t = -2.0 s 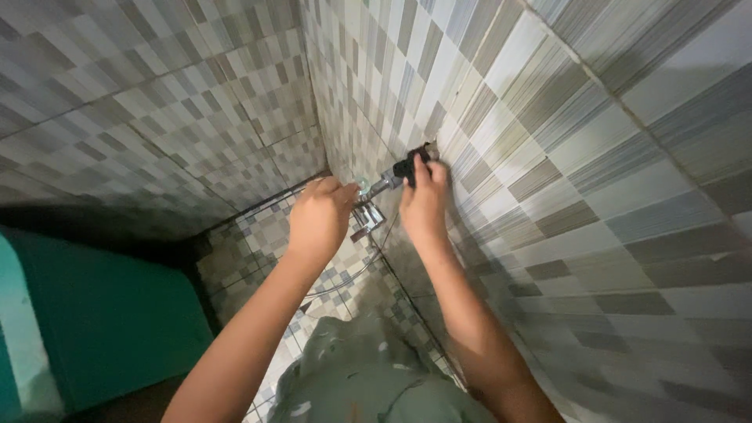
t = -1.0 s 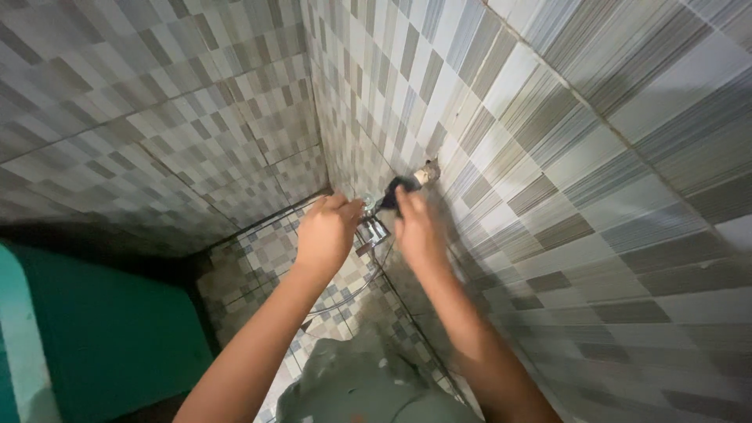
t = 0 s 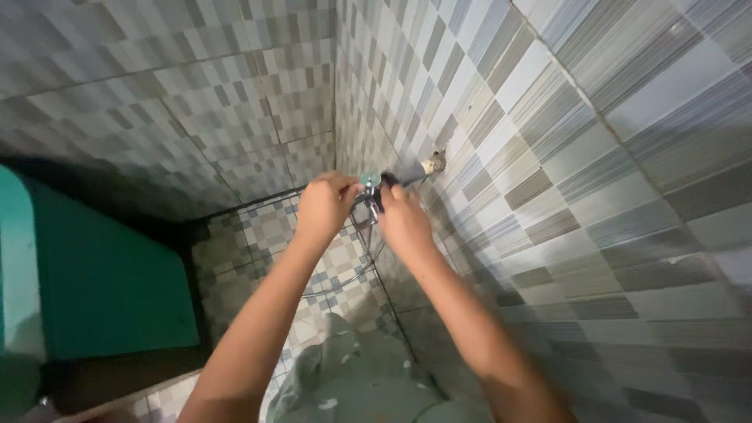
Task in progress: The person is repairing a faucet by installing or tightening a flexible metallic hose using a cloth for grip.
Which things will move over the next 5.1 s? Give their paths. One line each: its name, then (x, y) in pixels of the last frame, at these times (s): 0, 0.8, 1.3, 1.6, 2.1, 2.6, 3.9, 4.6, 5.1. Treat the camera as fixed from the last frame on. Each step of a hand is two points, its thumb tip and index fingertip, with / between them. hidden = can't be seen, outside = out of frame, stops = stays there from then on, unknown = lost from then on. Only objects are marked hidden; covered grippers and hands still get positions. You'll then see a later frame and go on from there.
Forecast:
black scouring cloth: (383, 190) (251, 327) (60, 347) (84, 372) (70, 373) (90, 379) (37, 402) hidden hidden
left hand: (360, 190)/(355, 185) (194, 305)/(206, 285) (53, 375)/(70, 368) (61, 353)/(102, 339) (58, 355)/(93, 342) (42, 376)/(74, 364) outside/(27, 357) (10, 348)/(39, 359) (41, 332)/(58, 345)
right hand: (383, 214)/(386, 183) (243, 322)/(233, 316) (76, 374)/(47, 331) (50, 403)/(45, 380) (31, 400)/(21, 375) (98, 377)/(111, 367) (3, 391)/(20, 355) (62, 397)/(50, 386) (117, 370)/(98, 365)

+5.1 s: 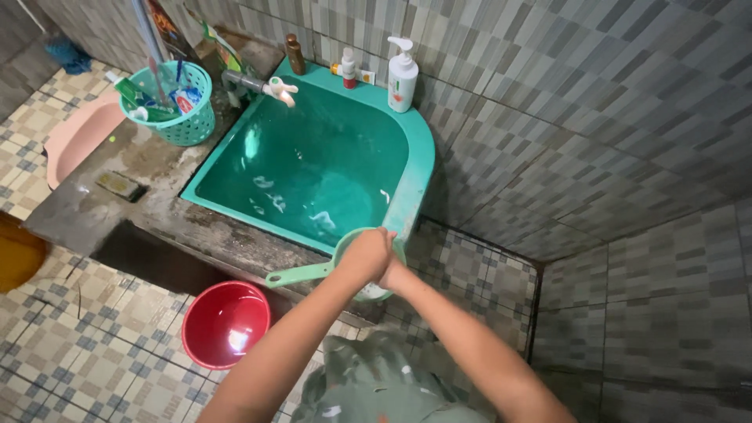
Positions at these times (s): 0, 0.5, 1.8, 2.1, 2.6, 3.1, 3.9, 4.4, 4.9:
black scouring cloth: hidden hidden (617, 391) (618, 373) (596, 379) (579, 380) (574, 376) (587, 376) (588, 374)
flexible metal hose: hidden hidden (586, 352) (572, 360) (562, 365) (565, 366) (555, 373) stops
left hand: (393, 233)/(383, 244) (400, 238)/(388, 241) (589, 356)/(583, 354) (571, 365)/(558, 365) (562, 366)/(551, 369) (550, 367)/(540, 370) (551, 381)/(538, 387) (551, 382)/(538, 394) (554, 384)/(549, 396)
right hand: (359, 271)/(353, 256) (366, 272)/(370, 249) (614, 381)/(635, 375) (612, 363)/(632, 370) (596, 372)/(603, 374) (578, 373)/(592, 371) (577, 363)/(569, 358) (583, 363)/(579, 355) (589, 361)/(580, 356)

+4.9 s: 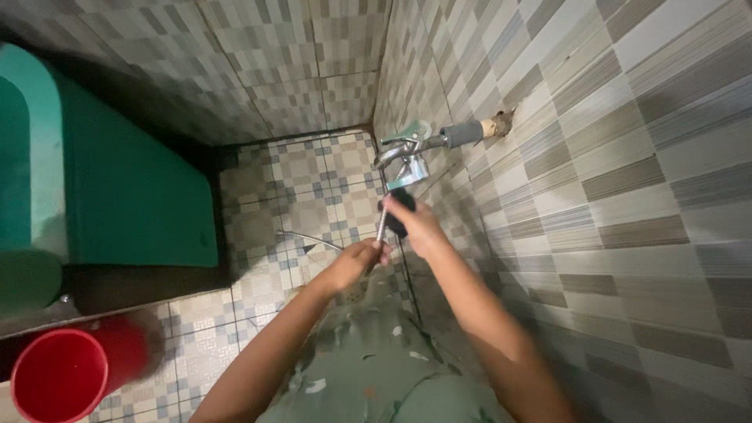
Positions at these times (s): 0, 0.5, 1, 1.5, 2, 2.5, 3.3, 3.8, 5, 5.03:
black scouring cloth: (398, 211) (383, 229) (400, 193) (413, 188) (402, 191) (397, 236) (396, 217) (399, 212) (372, 211) (374, 212)
flexible metal hose: (381, 231) (369, 242) (382, 229) (388, 223) (394, 235) (380, 255) (376, 230) stops
left hand: (376, 244)/(387, 253) (374, 250)/(370, 242) (380, 245)/(374, 252) (378, 242)/(385, 254) (392, 256)/(394, 265) (373, 236)/(380, 230) (375, 210)/(383, 225) (377, 215)/(382, 233) (371, 219)/(380, 232) (371, 218)/(380, 232)
right hand: (388, 202)/(387, 201) (373, 228)/(375, 227) (399, 186)/(398, 181) (418, 176)/(415, 178) (402, 182)/(404, 175) (392, 232)/(388, 232) (385, 211)/(381, 214) (384, 208)/(384, 213) (385, 207)/(388, 196) (384, 210)/(387, 198)

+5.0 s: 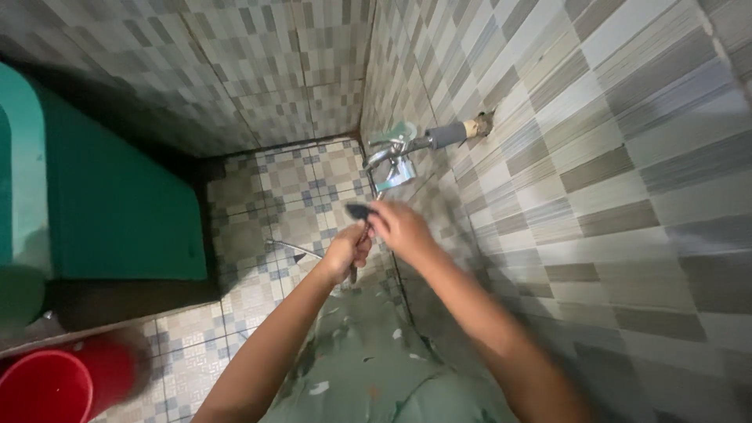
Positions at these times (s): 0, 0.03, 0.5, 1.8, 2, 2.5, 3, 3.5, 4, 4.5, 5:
black scouring cloth: (363, 214) (364, 214) (369, 209) (394, 204) (385, 196) (367, 215) (378, 188) (375, 194) (376, 185) (364, 209) (380, 185)
flexible metal hose: (365, 231) (365, 232) (366, 230) (372, 219) (366, 218) (369, 229) (376, 219) (374, 220) (375, 216) (356, 228) (369, 222)
left hand: (362, 222)/(372, 235) (362, 222)/(371, 235) (363, 221)/(372, 236) (369, 227)/(374, 235) (369, 225)/(365, 225) (369, 231)/(366, 228) (374, 229)/(368, 228) (374, 227)/(369, 224) (373, 227)/(368, 225) (368, 223)/(359, 224) (363, 218)/(372, 234)
right hand: (375, 209)/(378, 198) (374, 212)/(377, 200) (374, 215)/(378, 202) (394, 198)/(399, 187) (381, 200)/(386, 189) (371, 222)/(371, 207) (381, 193)/(386, 183) (383, 201)/(386, 191) (385, 192)/(393, 187) (373, 221)/(377, 208) (385, 192)/(392, 185)

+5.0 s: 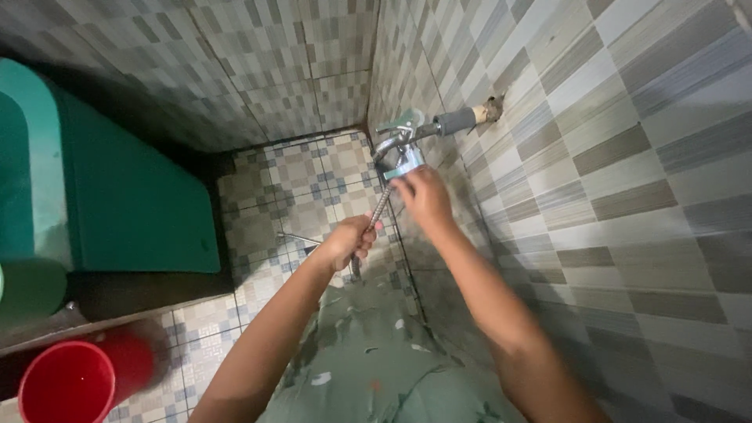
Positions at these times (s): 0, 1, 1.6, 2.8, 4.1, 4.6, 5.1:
black scouring cloth: (385, 179) (396, 178) (401, 198) (396, 201) (390, 247) (398, 251) (383, 207)
flexible metal hose: (375, 216) (382, 206) (384, 213) (379, 241) (397, 217) (390, 214) (368, 226)
left hand: (369, 212)/(378, 229) (376, 215)/(381, 237) (380, 218)/(388, 234) (385, 252)/(380, 252) (360, 216)/(372, 226) (389, 211)/(400, 217) (360, 229)/(374, 238)
right hand: (390, 186)/(397, 178) (390, 162)/(395, 156) (399, 181)/(394, 184) (398, 186)/(393, 196) (403, 207)/(392, 225) (390, 232)/(393, 226) (379, 200)/(391, 192)

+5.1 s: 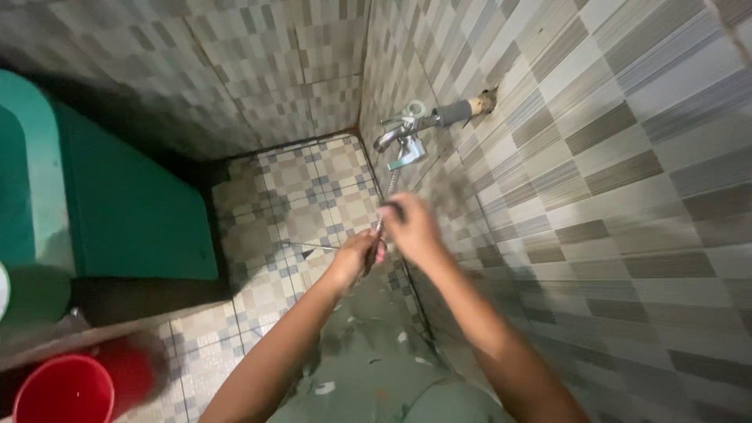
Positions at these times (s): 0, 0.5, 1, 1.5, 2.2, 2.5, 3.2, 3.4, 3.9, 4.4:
black scouring cloth: (395, 210) (384, 215) (391, 199) (386, 206) (385, 212) (395, 206) (398, 192) (403, 175) (398, 200) (392, 221)
left hand: (370, 232)/(384, 241) (375, 242)/(382, 243) (374, 242)/(381, 246) (371, 238)/(379, 244) (367, 235)/(384, 242) (381, 246)/(386, 246) (387, 251)/(377, 248) (386, 251)/(376, 251) (372, 246)/(382, 259) (368, 240)/(378, 257)
right hand: (391, 203)/(402, 195) (393, 226)/(382, 215) (394, 208)/(384, 195) (384, 207)/(386, 196) (383, 216)/(381, 204) (387, 210)/(385, 198) (397, 200)/(390, 190) (402, 179)/(400, 174) (393, 200)/(391, 190) (387, 225)/(383, 212)

